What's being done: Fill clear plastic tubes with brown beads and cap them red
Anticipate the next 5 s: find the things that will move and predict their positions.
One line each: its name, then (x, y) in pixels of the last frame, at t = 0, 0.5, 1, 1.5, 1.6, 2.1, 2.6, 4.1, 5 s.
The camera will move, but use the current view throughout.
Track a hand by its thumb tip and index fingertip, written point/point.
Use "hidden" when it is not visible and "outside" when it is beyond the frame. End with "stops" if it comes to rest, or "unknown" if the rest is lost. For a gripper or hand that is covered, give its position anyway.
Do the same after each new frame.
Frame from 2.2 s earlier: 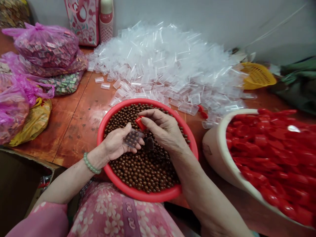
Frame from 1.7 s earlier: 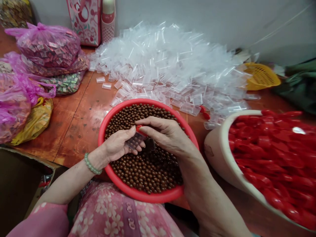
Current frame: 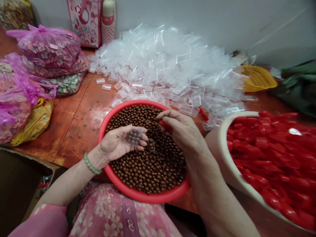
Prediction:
clear plastic tube: (135, 136) (134, 136) (134, 137) (130, 137) (128, 139) (126, 139) (126, 138) (125, 139) (122, 150)
red plastic cap: (163, 123) hidden hidden hidden hidden (155, 122) (145, 124) (125, 127) (121, 139)
left hand: (134, 127)/(146, 131) (126, 118)/(146, 131) (125, 120)/(143, 136) (127, 116)/(140, 136) (128, 116)/(139, 135) (132, 128)/(139, 136) (129, 124)/(135, 135) (117, 114)/(139, 129) (119, 131)/(133, 133)
right hand: (157, 119)/(153, 120) (153, 128)/(150, 129) (133, 127)/(129, 128) (138, 126)/(129, 124) (141, 124)/(133, 122) (144, 123)/(139, 117) (144, 120)/(139, 115) (116, 150)/(120, 118) (119, 155)/(120, 130)

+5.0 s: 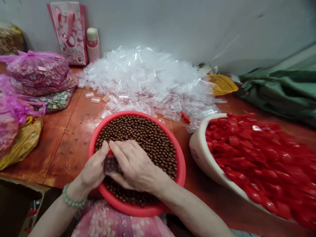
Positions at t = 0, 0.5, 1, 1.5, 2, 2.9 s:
clear plastic tube: hidden hidden (139, 152) (131, 161) (128, 160) (122, 165)
right hand: (108, 170)/(108, 145) (117, 177)/(111, 159) (141, 153)/(140, 141) (136, 161)/(135, 146) (132, 162)/(123, 152) (132, 167)/(125, 159)

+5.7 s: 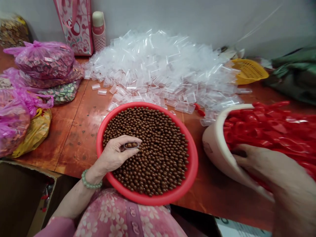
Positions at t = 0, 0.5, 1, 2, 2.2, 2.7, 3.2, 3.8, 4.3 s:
clear plastic tube: (131, 145) (133, 148) (130, 147) (118, 137) (122, 143) (129, 147) (127, 147) (126, 148) (124, 144)
red plastic cap: hidden hidden (214, 135) (130, 134) (131, 141) (143, 137) (131, 139) (129, 142) (124, 138)
left hand: (140, 150)/(144, 144) (139, 153)/(143, 147) (140, 151)/(141, 148) (133, 138)/(127, 140) (141, 148)/(126, 148) (143, 154)/(134, 150) (145, 153)/(141, 150) (144, 155)/(137, 151) (139, 150)/(135, 149)
right hand: (230, 153)/(232, 155) (228, 150)/(226, 153) (204, 136)/(210, 126) (137, 143)/(130, 127) (138, 148)/(130, 135) (141, 141)/(137, 135) (131, 142)/(125, 138) (131, 144)/(124, 137) (120, 155)/(124, 131)

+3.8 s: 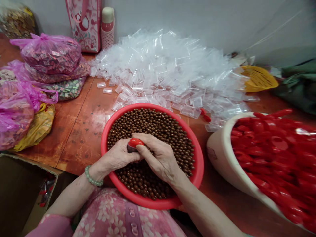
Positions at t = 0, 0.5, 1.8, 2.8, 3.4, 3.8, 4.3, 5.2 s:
clear plastic tube: (132, 149) (131, 145) (129, 150) (129, 153) (130, 152) (129, 152) (129, 157) (58, 146)
red plastic cap: (136, 143) (131, 138) (130, 139) (132, 141) (133, 144) (130, 142) (128, 147) (65, 149)
left hand: (152, 157)/(143, 153) (148, 152)/(142, 151) (129, 126)/(139, 141) (124, 128)/(139, 135) (129, 127)/(143, 141) (130, 127)/(139, 146) (127, 137)/(137, 138) (111, 118)/(113, 111)
right hand: (138, 146)/(130, 138) (125, 155)/(131, 132) (126, 154)/(126, 134) (132, 146)/(127, 137) (132, 148)/(128, 141) (121, 159)/(126, 133) (127, 162)/(126, 137) (137, 148)/(134, 142)

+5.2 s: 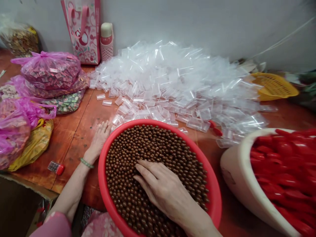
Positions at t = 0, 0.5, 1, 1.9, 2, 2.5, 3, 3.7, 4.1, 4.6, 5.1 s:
clear plastic tube: hidden (97, 127) (96, 138) (92, 176) (119, 179) (139, 165) (140, 163) (141, 161) (143, 160) (140, 161) hidden
clear plastic tube: hidden hidden hidden hidden (128, 177) (162, 171) (161, 167) (159, 163) (156, 163) (161, 166) (152, 160)
left hand: (110, 134)/(113, 125) (103, 132)/(97, 121) (90, 155)/(92, 145) (95, 185)/(93, 165) (125, 192)/(124, 168) (145, 172)/(145, 155) (137, 159)/(138, 163) (144, 170)/(150, 160) (146, 171)/(151, 163) (130, 161)/(144, 156) (134, 161)/(135, 160)
right hand: (138, 176)/(135, 166) (143, 170)/(140, 164) (140, 173)/(138, 165) (138, 186)/(135, 169) (139, 195)/(138, 172) (160, 177)/(158, 159) (165, 166)/(156, 168) (156, 170)/(152, 161) (156, 171)/(151, 160) (167, 177)/(160, 162) (155, 168)/(147, 152)

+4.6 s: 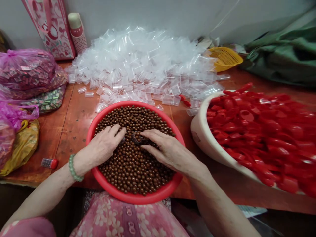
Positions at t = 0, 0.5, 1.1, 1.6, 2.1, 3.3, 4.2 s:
clear plastic tube: (122, 139) hidden hidden (129, 148) (130, 156) (119, 144) (120, 144)
clear plastic tube: (138, 138) (131, 135) (142, 130) (141, 130) (141, 130) (141, 130) hidden
red plastic cap: hidden hidden hidden hidden hidden (130, 149) (135, 142)
left hand: (113, 140)/(125, 134) (116, 139)/(119, 140) (124, 151)/(131, 152) (132, 154)/(138, 143) (138, 160)/(134, 155) (131, 152)/(125, 143) (132, 152)/(126, 141)
right hand: (143, 145)/(137, 135) (134, 141)/(126, 130) (142, 137)/(140, 129) (153, 139)/(149, 125) (230, 135)/(226, 131) (138, 139)/(135, 140) (131, 146)/(128, 140)

